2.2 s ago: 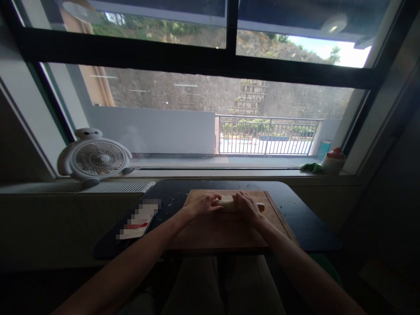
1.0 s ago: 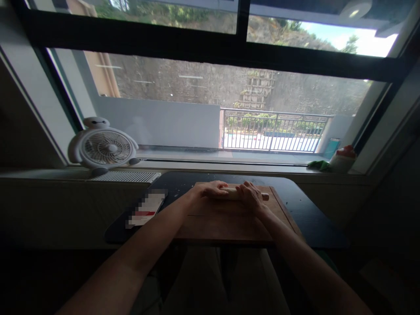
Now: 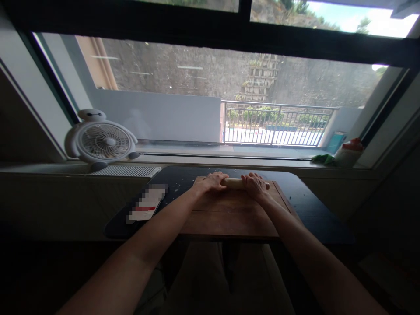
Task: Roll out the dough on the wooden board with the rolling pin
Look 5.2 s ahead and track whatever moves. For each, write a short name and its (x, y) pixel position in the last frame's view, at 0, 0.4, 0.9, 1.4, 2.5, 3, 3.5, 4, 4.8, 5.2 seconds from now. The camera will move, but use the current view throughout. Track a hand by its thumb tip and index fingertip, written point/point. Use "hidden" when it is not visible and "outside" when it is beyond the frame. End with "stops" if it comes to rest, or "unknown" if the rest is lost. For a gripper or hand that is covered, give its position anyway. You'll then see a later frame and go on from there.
wooden rolling pin: (234, 184) (238, 186) (236, 196) (237, 199) (235, 191) (234, 189) (234, 195) (231, 195) (236, 208) (235, 196)
sheet of pale dough: (234, 184) (237, 186) (235, 195) (236, 199) (236, 189) (235, 185) (236, 194) (235, 182) (235, 191) (235, 191)
left hand: (228, 189)/(230, 180) (229, 191)/(228, 184) (232, 200)/(231, 190) (232, 204)/(232, 197) (227, 191)/(230, 184) (226, 185)/(227, 182) (225, 196)/(229, 185) (222, 177)/(217, 176) (224, 211)/(225, 209) (220, 198)/(223, 194)
right hand: (243, 177)/(246, 181) (246, 176)/(248, 183) (243, 189)/(246, 192) (243, 189)/(245, 194) (246, 194)/(244, 186) (246, 185)/(245, 185) (247, 198)/(245, 186) (251, 182)/(252, 183) (251, 198)/(254, 206) (251, 201)/(250, 199)

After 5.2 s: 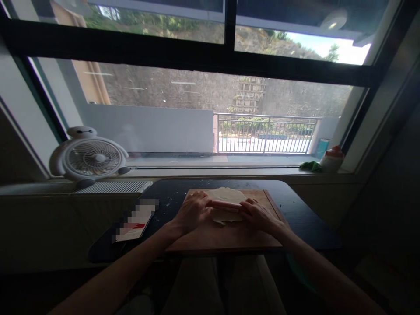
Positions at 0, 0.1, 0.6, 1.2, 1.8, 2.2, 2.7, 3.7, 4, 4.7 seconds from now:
wooden rolling pin: (227, 207) (233, 201) (245, 197) (244, 201) (239, 210) (230, 223) (228, 216) (236, 202) stops
left hand: (212, 210)/(215, 206) (211, 217)/(216, 213) (216, 214)/(216, 215) (231, 228)/(229, 227) (230, 226)/(231, 228) (217, 210)/(217, 210) (220, 200)/(218, 199) (234, 225)/(232, 227) (233, 225)/(236, 225) (231, 219)/(231, 225)
right hand: (243, 211)/(242, 209) (246, 208)/(247, 208) (253, 206)/(256, 206) (252, 209)/(253, 207) (251, 217)/(251, 215) (245, 225)/(244, 229) (243, 212)/(243, 214) (245, 215)/(240, 210) (240, 223)/(239, 221) (236, 223)/(237, 225)

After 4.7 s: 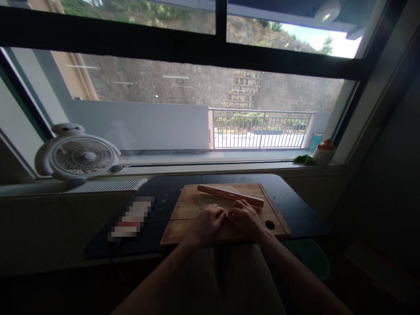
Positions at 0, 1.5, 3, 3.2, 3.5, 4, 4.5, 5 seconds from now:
wooden rolling pin: (230, 195) (230, 195) (230, 195) (230, 195) (227, 204) (226, 222) (224, 217) (223, 206)
left hand: (225, 213)/(225, 218) (229, 214)/(229, 217) (231, 220)/(229, 220) (231, 219)/(229, 223) (216, 204)/(220, 202) (210, 214)/(209, 210) (212, 213)/(209, 204) (213, 194)/(209, 188)
right hand: (230, 217)/(231, 219) (233, 214)/(232, 216) (242, 194)/(244, 199) (241, 193)/(245, 199) (241, 197)/(242, 204) (240, 221)/(239, 211) (235, 213)/(236, 207) (232, 193)/(235, 196)

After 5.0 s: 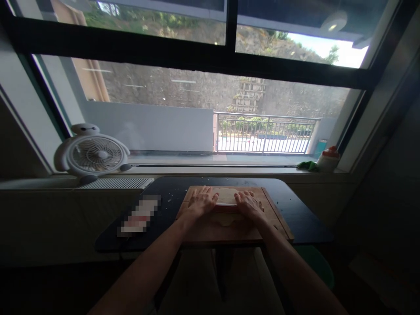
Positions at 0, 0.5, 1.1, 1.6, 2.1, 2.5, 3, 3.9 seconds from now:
wooden rolling pin: (227, 207) (226, 208) (225, 212) (225, 212) (222, 206) (231, 219) (225, 222) (221, 217)
left hand: (218, 195)/(213, 190) (217, 198)/(213, 193) (215, 209)/(211, 199) (215, 209)/(212, 206) (219, 210)/(217, 205) (221, 232)/(225, 217) (213, 237)/(217, 222) (209, 226)/(209, 220)
right hand: (237, 195)/(238, 198) (236, 197)/(238, 200) (237, 208)/(238, 204) (237, 206)/(238, 204) (231, 191)/(230, 195) (242, 208)/(242, 201) (236, 206)/(235, 202) (229, 202)/(231, 203)

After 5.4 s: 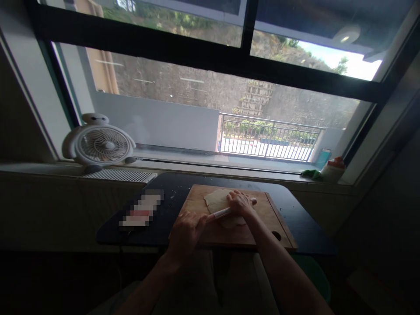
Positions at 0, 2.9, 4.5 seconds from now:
wooden rolling pin: (222, 213) (236, 213) (238, 213)
left hand: (206, 219)/(203, 223) (231, 194)/(227, 193) (231, 193)/(227, 192)
right hand: (231, 195)/(231, 199) (247, 221)/(245, 215) (246, 221)/(244, 214)

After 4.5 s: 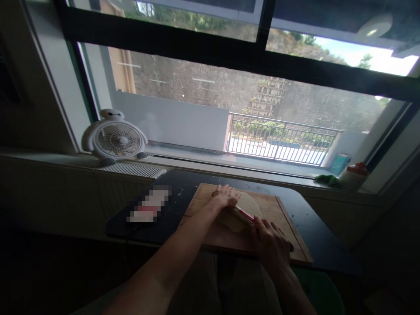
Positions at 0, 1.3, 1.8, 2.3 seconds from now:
wooden rolling pin: (247, 217) (245, 221) (242, 222) (240, 207)
left hand: (240, 195)/(235, 193) (233, 201)/(231, 196) (227, 212)/(227, 201) (233, 195)/(231, 193)
right hand: (256, 227)/(254, 219) (255, 226)/(253, 221) (254, 228)/(252, 220) (249, 199)/(250, 204)

